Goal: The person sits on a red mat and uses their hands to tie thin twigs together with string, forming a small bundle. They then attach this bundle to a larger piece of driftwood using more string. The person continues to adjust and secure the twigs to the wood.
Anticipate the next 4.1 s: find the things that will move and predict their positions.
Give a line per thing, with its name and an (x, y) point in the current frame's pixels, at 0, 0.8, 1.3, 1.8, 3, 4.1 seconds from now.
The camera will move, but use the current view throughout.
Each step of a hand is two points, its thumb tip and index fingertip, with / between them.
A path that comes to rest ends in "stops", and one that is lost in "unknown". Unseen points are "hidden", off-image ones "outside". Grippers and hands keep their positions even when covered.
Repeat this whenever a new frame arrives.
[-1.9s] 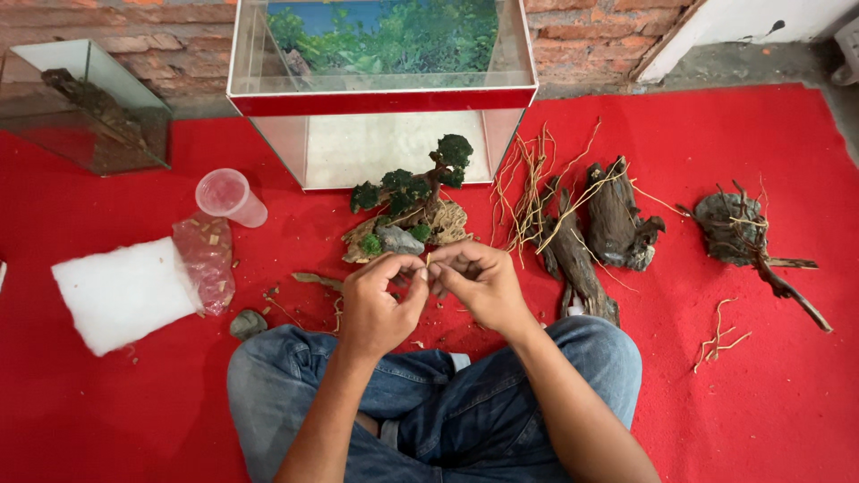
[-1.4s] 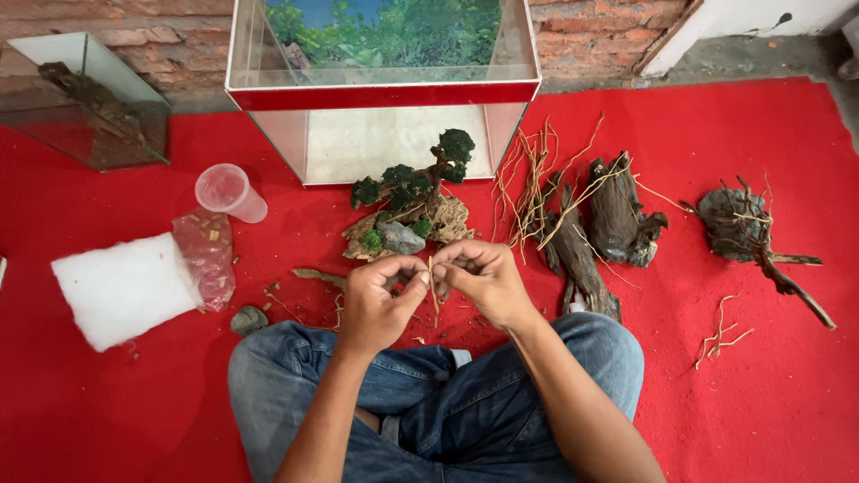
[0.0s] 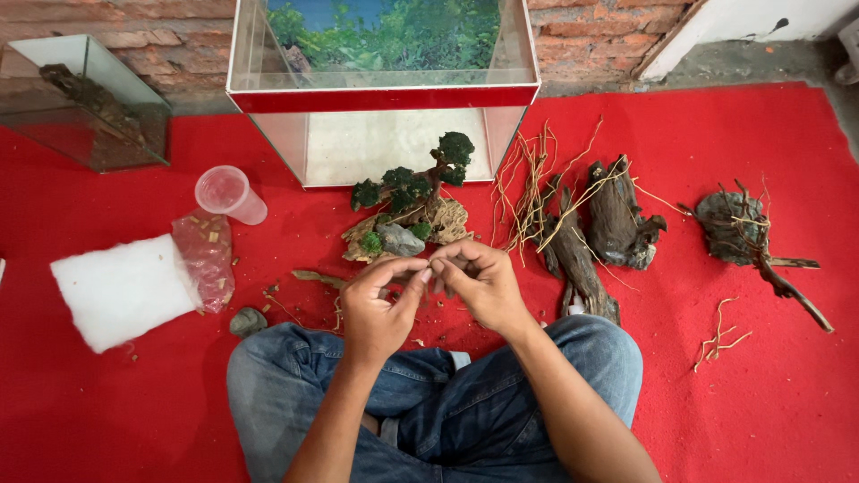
thin pale twig: (431, 266) (423, 274) (423, 272) (429, 266) (428, 273) (408, 321)
right hand: (433, 265)/(427, 264) (425, 271)/(423, 273) (427, 263)/(420, 269) (436, 264)/(432, 268) (432, 268)/(428, 266) (416, 273)/(411, 269)

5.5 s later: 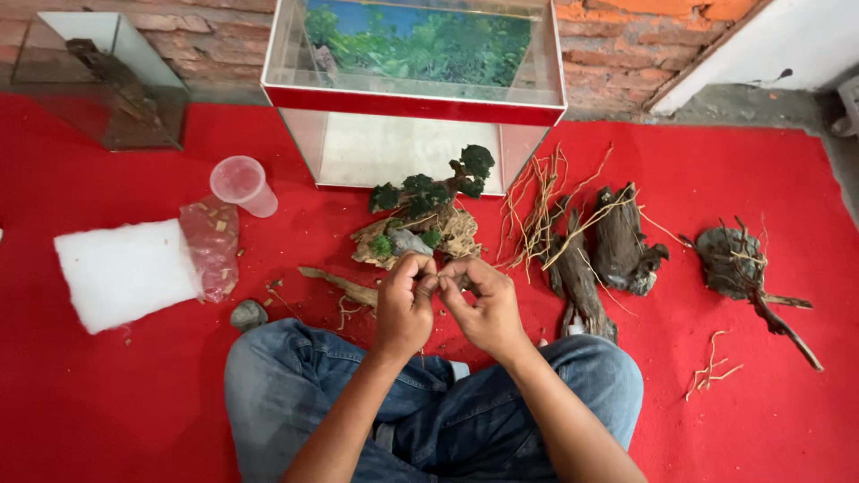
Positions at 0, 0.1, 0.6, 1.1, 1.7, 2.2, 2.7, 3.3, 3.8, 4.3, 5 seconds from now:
thin pale twig: (435, 284) (435, 286) (432, 291) (433, 288) (426, 333) (425, 333) (430, 333) (426, 329) (441, 330) (430, 328) (436, 327)
left hand: (434, 271)/(435, 280) (434, 271)/(435, 282) (429, 278)/(433, 286) (427, 281)/(434, 286) (431, 273)/(437, 279) (437, 278)/(440, 284) (434, 275)/(441, 279) (447, 271)/(444, 259) (435, 270)/(437, 268) stops

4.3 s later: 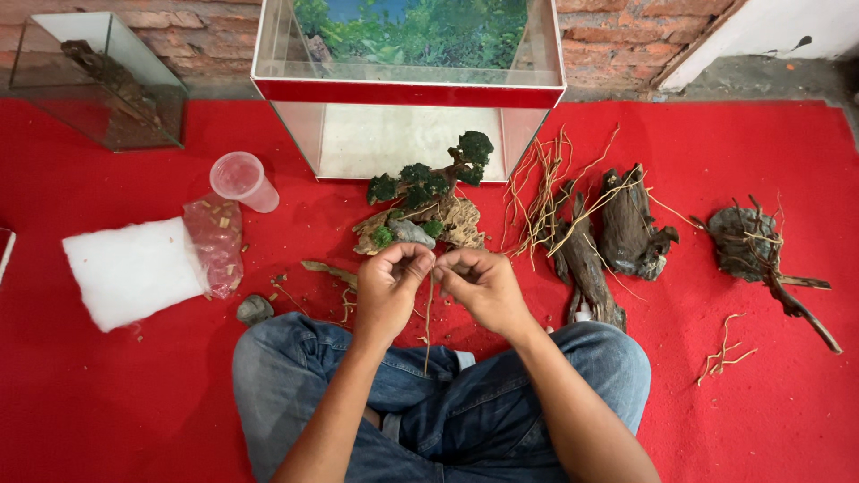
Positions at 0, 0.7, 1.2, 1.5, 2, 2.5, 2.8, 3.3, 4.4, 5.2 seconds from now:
thin pale twig: (428, 319) (434, 319) (433, 319) (435, 317) (431, 313) (442, 311) (443, 311) (445, 313) (445, 306) (448, 293)
left hand: (429, 257)/(431, 257) (436, 264)/(434, 259) (432, 261)/(428, 249) (430, 257)/(429, 248) (432, 265)/(422, 250) (430, 255)/(429, 246) (431, 257)/(436, 244) (430, 255)/(443, 239) (440, 260)/(447, 241) (445, 257)/(453, 248)
right hand: (435, 273)/(432, 271) (440, 270)/(438, 271) (441, 271)/(439, 276) (442, 267)/(439, 272) (437, 273)/(437, 275) (445, 265)/(440, 271) (444, 264)/(441, 268) (444, 262)/(441, 264) (451, 257)/(445, 255) (452, 254)/(447, 257)

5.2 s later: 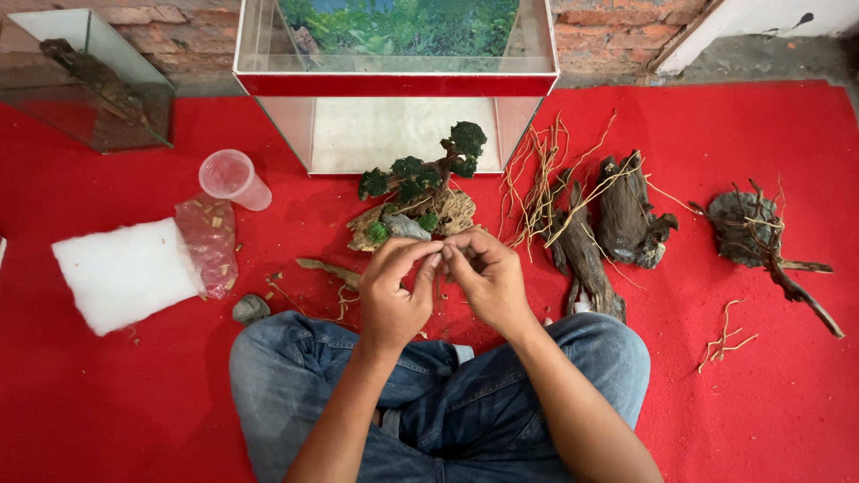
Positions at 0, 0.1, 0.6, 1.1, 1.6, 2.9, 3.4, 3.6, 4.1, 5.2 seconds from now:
thin pale twig: (440, 288) (442, 293) (448, 290) (442, 298) (434, 302) (475, 219) (425, 285) (420, 282) (433, 274) (445, 243)
left hand: (436, 252)/(444, 244) (434, 252)/(442, 246) (433, 253)/(433, 255) (424, 257)/(429, 262) (422, 259)/(426, 267) (425, 306)/(435, 304) (422, 288)/(433, 291) (414, 286)/(422, 287) (415, 286)/(420, 285) (366, 286)/(361, 275)
right hand: (444, 249)/(439, 252) (445, 249)/(441, 252) (442, 251)/(437, 254) (442, 253)/(438, 258) (440, 255)/(434, 257) (465, 227)/(465, 224) (417, 283)/(416, 279) (423, 283)/(418, 279) (433, 265)/(431, 266) (437, 241)/(438, 244)

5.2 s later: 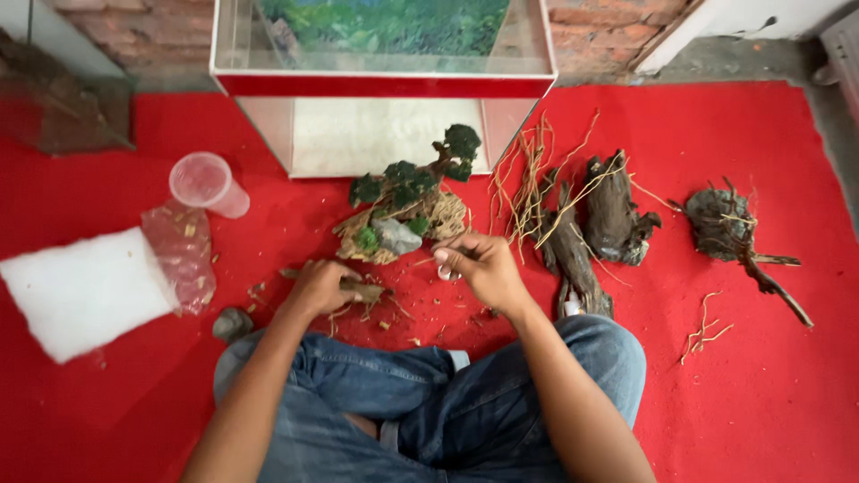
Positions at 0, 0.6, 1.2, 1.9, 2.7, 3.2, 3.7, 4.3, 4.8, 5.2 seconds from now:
thin pale twig: (444, 252) (468, 233) (452, 267) (449, 301) (454, 314) (420, 295) (424, 294) (434, 288) (445, 299) (439, 296)
slender tan driftwood with attached twigs: (341, 286) (345, 296) (372, 338) (378, 333) (381, 341) (374, 380) (380, 373) (387, 366) (377, 389) (376, 376)
left hand: (357, 295)/(350, 283) (368, 298)/(362, 292) (401, 317)/(404, 283) (393, 343)/(399, 307) (400, 334)/(404, 322) (406, 331)/(408, 320) (420, 341)/(414, 317) (413, 336)/(415, 319) (361, 365)/(395, 343) (363, 349)/(390, 313)
right hand: (436, 250)/(437, 253) (452, 245)/(449, 254) (440, 272)/(441, 275) (444, 301)/(441, 299) (431, 310)/(424, 307) (421, 294)/(417, 292) (421, 287)/(420, 291) (434, 285)/(431, 286) (431, 329)/(436, 333) (429, 321)/(428, 323)

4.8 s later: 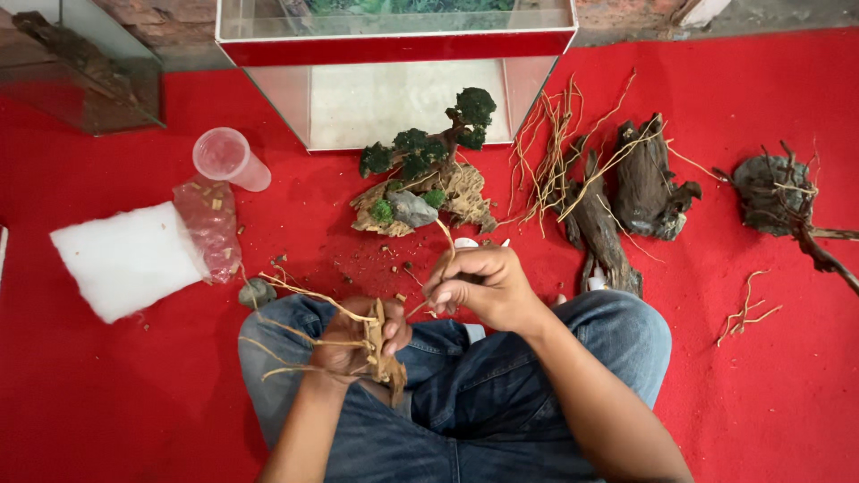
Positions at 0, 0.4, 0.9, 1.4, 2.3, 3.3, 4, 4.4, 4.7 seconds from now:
thin pale twig: (446, 264) (440, 262) (426, 260) (419, 273) (414, 284) (412, 263) (399, 260) (386, 282) (391, 315)
slender tan driftwood with attached twigs: (383, 354) (383, 342) (388, 343) (387, 345) (377, 355) (376, 355) (368, 343) (358, 305) (369, 280)
left hand: (367, 331)/(402, 311) (371, 315)/(400, 282) (404, 314)/(412, 298) (416, 307)/(416, 297) (422, 314)/(418, 304) (410, 312)/(408, 304) (400, 294)/(393, 285) (346, 252)/(338, 249) (336, 236)/(330, 236)
right hand: (430, 294)/(437, 299) (429, 286)/(429, 288) (415, 278)/(421, 283) (413, 277)/(413, 276) (409, 285)/(411, 285) (412, 281)/(405, 273) (414, 272)/(402, 268) (399, 286)/(391, 278) (380, 311)/(378, 300)

